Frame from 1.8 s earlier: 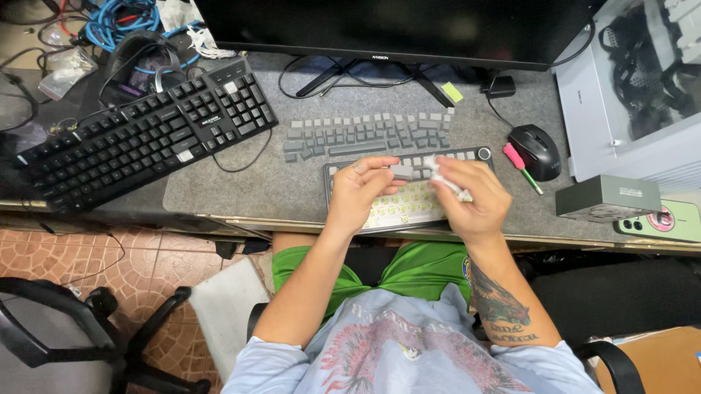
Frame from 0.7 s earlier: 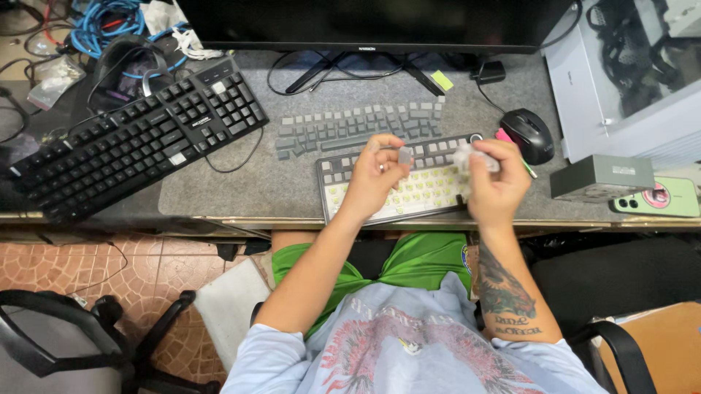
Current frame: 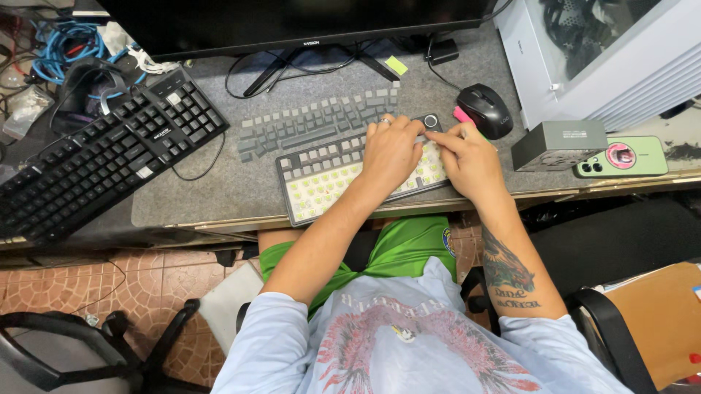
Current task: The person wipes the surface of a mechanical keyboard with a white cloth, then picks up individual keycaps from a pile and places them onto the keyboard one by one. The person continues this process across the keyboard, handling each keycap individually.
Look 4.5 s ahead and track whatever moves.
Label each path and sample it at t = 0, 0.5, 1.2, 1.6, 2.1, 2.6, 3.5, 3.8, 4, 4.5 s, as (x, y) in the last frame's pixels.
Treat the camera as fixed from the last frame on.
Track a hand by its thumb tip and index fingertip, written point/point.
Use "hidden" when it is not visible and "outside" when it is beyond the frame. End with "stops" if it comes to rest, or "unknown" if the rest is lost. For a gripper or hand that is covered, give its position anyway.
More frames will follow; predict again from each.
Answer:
small white cloth: hidden hidden (452, 122) (436, 64) (416, 68) (366, 131) (363, 139) (354, 149) (363, 143) (359, 149)
small gray keycap: (395, 84) (395, 84) hidden hidden (405, 61) (364, 129) (354, 142) (351, 152) (354, 147) (357, 143)
left hand: (419, 145)/(422, 133) (411, 152)/(416, 144) (406, 109)/(406, 101) (412, 81)/(396, 75) (410, 69)/(407, 67) (359, 127)/(364, 121) (347, 154)/(346, 130) (342, 151)/(346, 131) (345, 151)/(351, 132) (347, 147)/(352, 136)
right hand: (443, 147)/(430, 133) (439, 149)/(427, 138) (437, 122)/(444, 105) (432, 67)/(444, 49) (419, 83)/(416, 65) (376, 138)/(363, 121) (362, 140)/(359, 129) (359, 153)/(350, 133) (359, 147)/(357, 134) (357, 152)/(356, 142)

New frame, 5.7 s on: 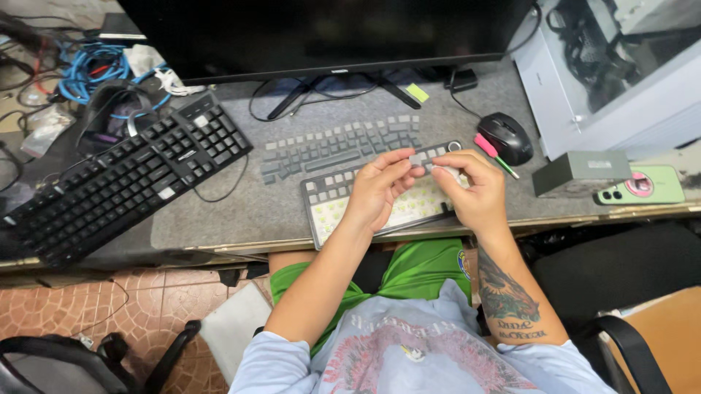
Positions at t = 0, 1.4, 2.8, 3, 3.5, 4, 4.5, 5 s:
small white cloth: (447, 173) hidden (476, 171) (471, 179) (469, 175) (450, 166) (389, 178) (346, 173)
small gray keycap: (417, 160) (482, 156) (453, 168) stops
medium-width gray keycap: (271, 146) (271, 146) (271, 146) (271, 146) (271, 146) (271, 146) (271, 146) (288, 154)
left hand: (405, 165)/(412, 155) (461, 159)/(461, 153) (359, 228)/(321, 194) (323, 218)/(282, 192) (358, 242)/(305, 182) (369, 237)/(316, 183) (314, 212)/(303, 195) (266, 143)/(268, 145)
right hand: (438, 174)/(440, 161) (478, 170)/(469, 158) (485, 171)/(469, 154) (477, 181)/(469, 158) (478, 176)/(469, 156) (462, 163)/(451, 145) (378, 186)/(379, 168) (348, 188)/(333, 164)

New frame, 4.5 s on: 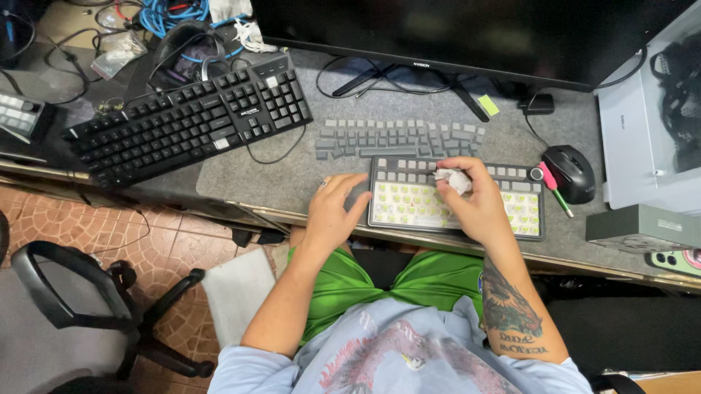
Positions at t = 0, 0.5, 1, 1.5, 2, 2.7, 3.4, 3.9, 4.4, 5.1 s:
small white cloth: (453, 181) (414, 165) (418, 160) (422, 153) (421, 174) (422, 169) (421, 177) (413, 182) (412, 199) (401, 194)
medium-width gray keycap: (330, 123) (349, 134) (372, 147) (400, 164) (411, 176) (415, 175) (411, 178) (397, 175) (382, 184) (387, 187)
left hand: (368, 194)/(362, 175) (331, 112)/(332, 114) (331, 105)/(332, 106) (414, 177)/(414, 157) (411, 179)/(418, 175) (409, 186)/(420, 179) (408, 187)/(413, 166) (392, 186)/(392, 171) (380, 190)/(380, 179) (374, 187)/(377, 180)
right hand: (440, 186)/(446, 169) (410, 180)/(403, 152) (421, 167)/(421, 153) (419, 186)/(418, 162) (426, 195)/(426, 187) (425, 186)/(424, 173) (428, 183)/(427, 170) (422, 188)/(424, 180) (420, 199)/(413, 183) (409, 200)/(397, 186)

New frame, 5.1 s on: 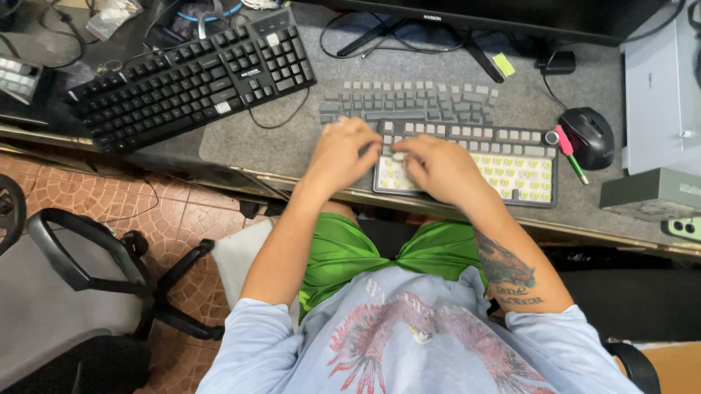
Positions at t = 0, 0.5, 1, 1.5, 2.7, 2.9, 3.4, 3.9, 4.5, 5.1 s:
small white cloth: (400, 156) (413, 117) (436, 102) (442, 128) (441, 142) (462, 136) (431, 153) (442, 155) (427, 139) (410, 123)
small gray keycap: (347, 84) (383, 95) (428, 108) (433, 133) (434, 138) (434, 140) (422, 149) (399, 149) stops
left hand: (373, 150)/(376, 143) (340, 81)/(341, 76) (423, 115)/(425, 102) (428, 133)/(434, 125) (429, 149)/(437, 129) (428, 151)/(436, 131) (417, 162)/(427, 134) (398, 158)/(402, 144) (394, 161)/(400, 140) (346, 89)/(346, 81)
right hand: (408, 162)/(396, 148) (416, 122)/(415, 103) (438, 122)/(442, 103) (442, 140)/(448, 125) (447, 147)/(451, 138) (462, 143)/(470, 127) (435, 154)/(435, 142) (447, 154)/(446, 142) (419, 166)/(401, 151) (409, 127)/(404, 100)

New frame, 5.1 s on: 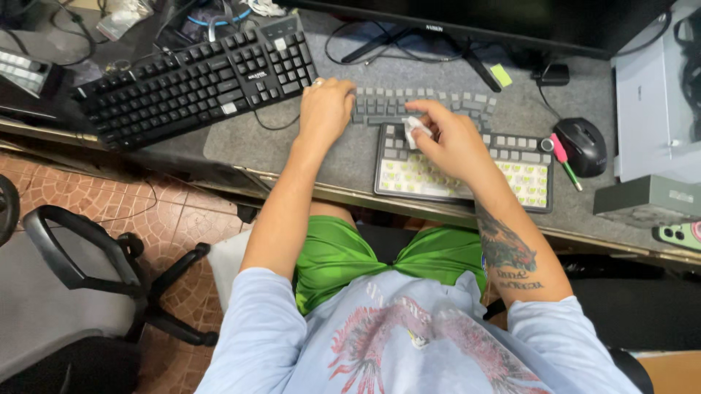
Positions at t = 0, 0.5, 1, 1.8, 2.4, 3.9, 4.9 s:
small white cloth: (415, 130) (428, 125) (447, 127) (465, 147) (461, 157) (437, 154) (422, 113)
small gray keycap: hidden hidden (438, 125) (454, 142) (451, 149) (415, 151) (413, 152)
left hand: (352, 97)/(352, 90) (361, 88)/(362, 83) (433, 133)/(438, 120) (439, 158)/(447, 137) (441, 162)/(448, 135) (411, 161)/(411, 149) (369, 89)/(368, 83)
right hand: (414, 134)/(409, 108) (430, 126)/(437, 118) (445, 141)/(454, 122) (462, 150)/(467, 141) (461, 153)/(463, 141) (433, 167)/(417, 152) (416, 118)/(418, 104)

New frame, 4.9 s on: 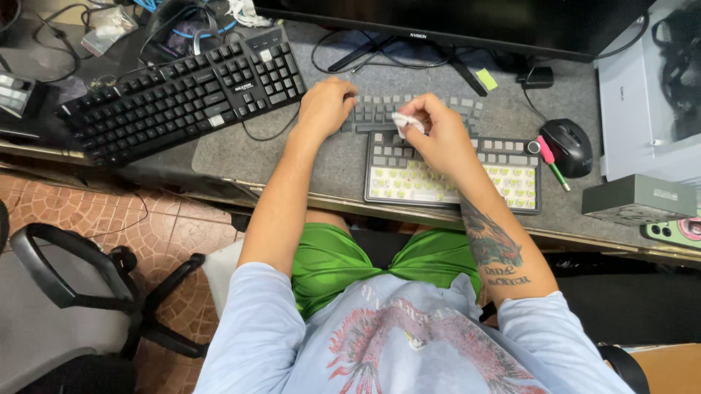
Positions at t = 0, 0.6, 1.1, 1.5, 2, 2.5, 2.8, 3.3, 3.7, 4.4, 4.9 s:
small white cloth: (407, 123) (423, 101) (435, 118) (453, 127) (442, 140) (443, 155) (452, 148) (455, 148) (446, 149) (450, 171) hidden
small gray keycap: hidden hidden (426, 125) (439, 143) (436, 144) (436, 157) (441, 153) (449, 156) (432, 158) (412, 160) (411, 159)
left hand: (355, 100)/(354, 94) (349, 94)/(348, 86) (419, 125)/(419, 119) (423, 140)/(423, 139) (427, 151)/(431, 144) (427, 164)/(429, 140) (436, 167)/(430, 138) (438, 177)/(442, 135) (434, 174)/(448, 139) (409, 173)/(412, 158) (404, 172)/(412, 155)
right hand: (402, 128)/(403, 114) (431, 108)/(432, 102) (430, 138)/(436, 116) (461, 137)/(461, 128) (444, 157)/(447, 144) (440, 178)/(445, 155) (449, 166)/(462, 145) (459, 162)/(461, 155) (450, 162)/(451, 156) (456, 177)/(451, 163) (427, 179)/(414, 163)

